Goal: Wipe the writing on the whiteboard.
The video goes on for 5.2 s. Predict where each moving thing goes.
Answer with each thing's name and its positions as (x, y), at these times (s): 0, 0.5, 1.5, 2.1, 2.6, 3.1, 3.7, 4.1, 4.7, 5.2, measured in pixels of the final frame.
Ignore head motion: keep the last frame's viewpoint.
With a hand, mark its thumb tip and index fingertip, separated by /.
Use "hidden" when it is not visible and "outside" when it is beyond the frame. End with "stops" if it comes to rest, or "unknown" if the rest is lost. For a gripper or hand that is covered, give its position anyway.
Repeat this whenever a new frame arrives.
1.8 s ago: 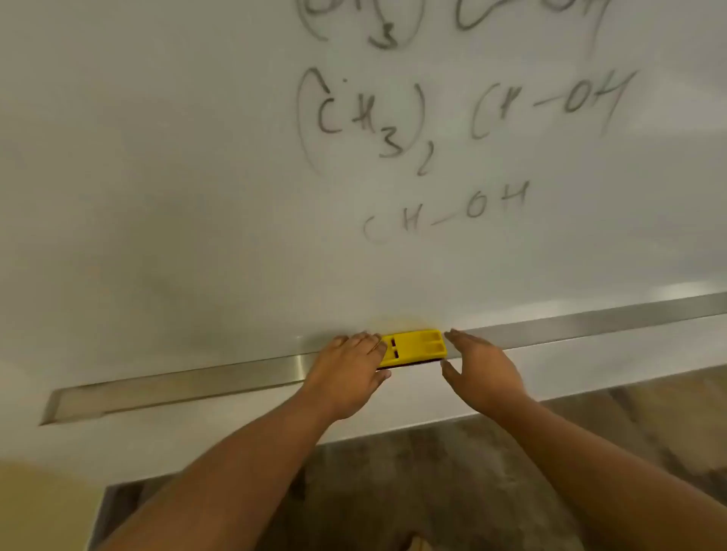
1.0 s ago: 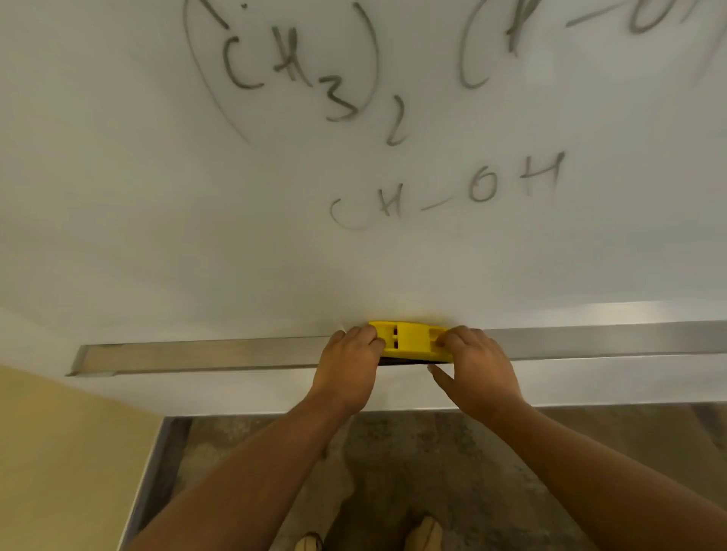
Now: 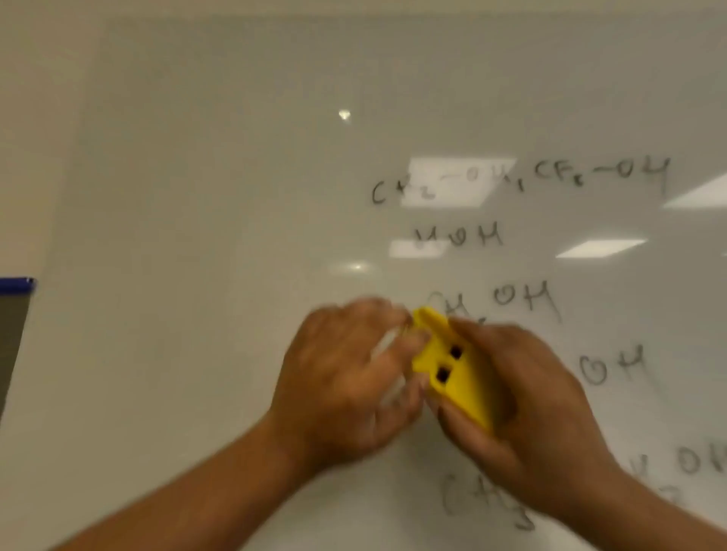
yellow whiteboard eraser: (535, 518) (447, 207) (407, 178) (524, 158) (593, 164) (670, 173) (627, 159) (682, 176) (492, 202) (448, 225)

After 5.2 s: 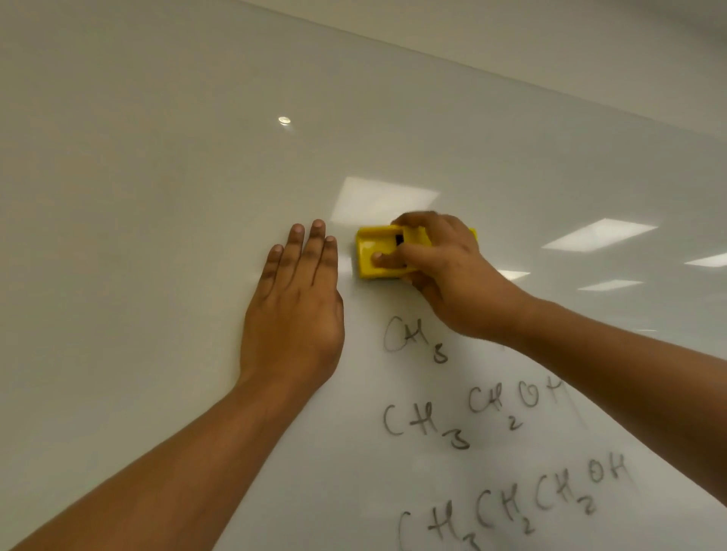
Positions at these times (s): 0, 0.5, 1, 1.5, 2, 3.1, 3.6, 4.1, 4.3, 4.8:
yellow whiteboard eraser: (413, 251) (409, 300) (449, 316) (473, 316) (494, 307) (438, 442) (465, 443) (475, 450) (520, 387) (567, 370)
left hand: (328, 283)/(324, 230) (322, 289)/(320, 235) (320, 291)/(316, 237) (319, 294)/(315, 242) (315, 296)/(315, 246) (331, 390)/(322, 333) stops
right hand: (411, 273)/(380, 259) (408, 326)/(376, 313) (447, 339)/(418, 322) (470, 341)/(443, 321) (487, 331)/(463, 311) (434, 473)/(403, 468) (466, 470)/(431, 464) (477, 475)/(444, 469) (512, 403)/(486, 399) (556, 392)/(538, 380)

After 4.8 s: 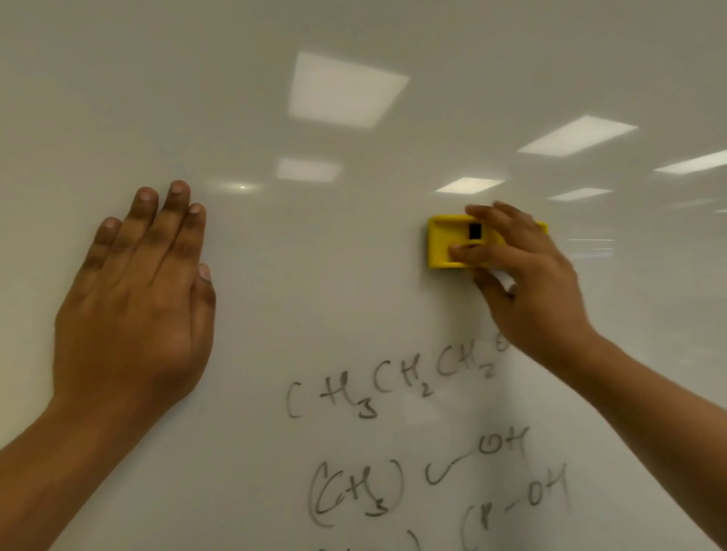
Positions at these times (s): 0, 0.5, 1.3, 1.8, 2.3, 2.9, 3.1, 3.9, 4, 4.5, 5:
yellow whiteboard eraser: (485, 242) (490, 239) (364, 418) (416, 428) (477, 400) (546, 352) (522, 336) (501, 397) (476, 383) (378, 468) (368, 475)
left hand: (196, 264)/(185, 197) (195, 263)/(186, 196) (189, 263)/(182, 198) (210, 281)/(192, 210) (279, 300)/(262, 235) (278, 305)/(265, 240) (277, 305)/(263, 241) (265, 366)/(262, 301) (247, 413)/(248, 350) (243, 450)/(242, 386) (243, 450)/(241, 388)
right hand: (472, 265)/(454, 254) (473, 263)/(459, 251) (353, 441)/(329, 442) (407, 452)/(382, 451) (470, 419)/(451, 416) (530, 370)/(526, 368) (509, 357)/(500, 353) (498, 418)/(479, 391) (470, 408)/(456, 378) (375, 480)/(357, 437) (370, 485)/(344, 444)

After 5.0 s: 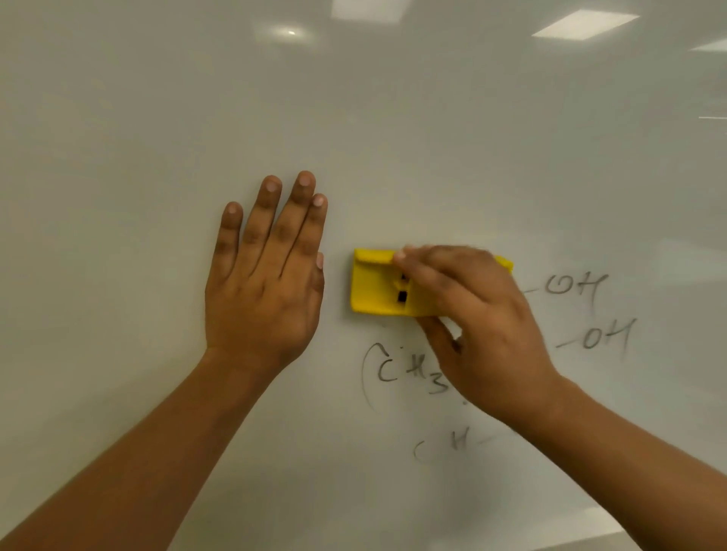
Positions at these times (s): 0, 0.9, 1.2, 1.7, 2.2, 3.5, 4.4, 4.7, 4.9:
yellow whiteboard eraser: (428, 285) (549, 269) (591, 304) (560, 332) (458, 309) (431, 378) (555, 344) (572, 364) (622, 286)
left hand: (308, 248)/(305, 187) (304, 249)/(301, 187) (307, 251)/(301, 188) (304, 257)/(299, 194) (308, 250)/(304, 188) (313, 355)/(299, 306) (308, 361)/(295, 312) stops
right hand: (428, 296)/(408, 253) (542, 287)/(538, 241) (591, 321)/(584, 283) (557, 345)/(551, 313) (441, 328)/(473, 276) (435, 383)/(408, 361) (549, 354)/(550, 320) (568, 374)/(558, 347) (615, 304)/(630, 257)

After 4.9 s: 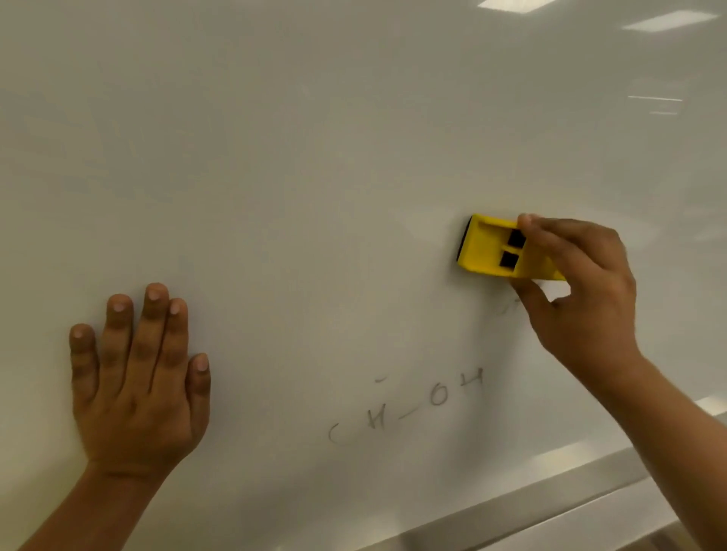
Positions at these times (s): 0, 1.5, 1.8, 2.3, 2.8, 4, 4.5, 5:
yellow whiteboard eraser: (523, 250) (358, 458) (356, 397) (494, 369) (566, 316) (493, 302) (183, 264) hidden
left hand: (192, 351)/(163, 297) (188, 351)/(156, 297) (190, 353)/(159, 300) (191, 353)/(162, 298) (192, 353)/(162, 300) (165, 331)/(99, 262) outside outside
right hand: (517, 269)/(529, 219) (350, 463)/(333, 451) (348, 405)/(332, 388) (470, 389)/(510, 362) (538, 317)/(590, 298) (478, 302)/(487, 282) (170, 283)/(135, 213) unknown

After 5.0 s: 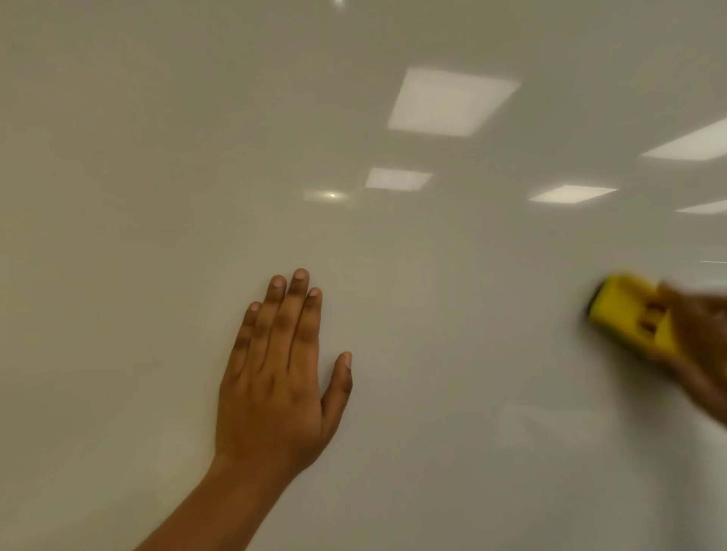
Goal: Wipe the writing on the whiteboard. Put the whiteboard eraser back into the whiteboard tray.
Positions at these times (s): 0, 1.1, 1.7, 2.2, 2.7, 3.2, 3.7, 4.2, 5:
yellow whiteboard eraser: hidden (532, 186) (650, 500) (554, 414) (504, 291) (458, 176) outside outside outside
left hand: (340, 347)/(303, 282) (327, 349)/(316, 290) (428, 337)/(403, 280) (421, 352)/(401, 296) (424, 354)/(403, 297) (393, 370)/(366, 311) outside outside outside

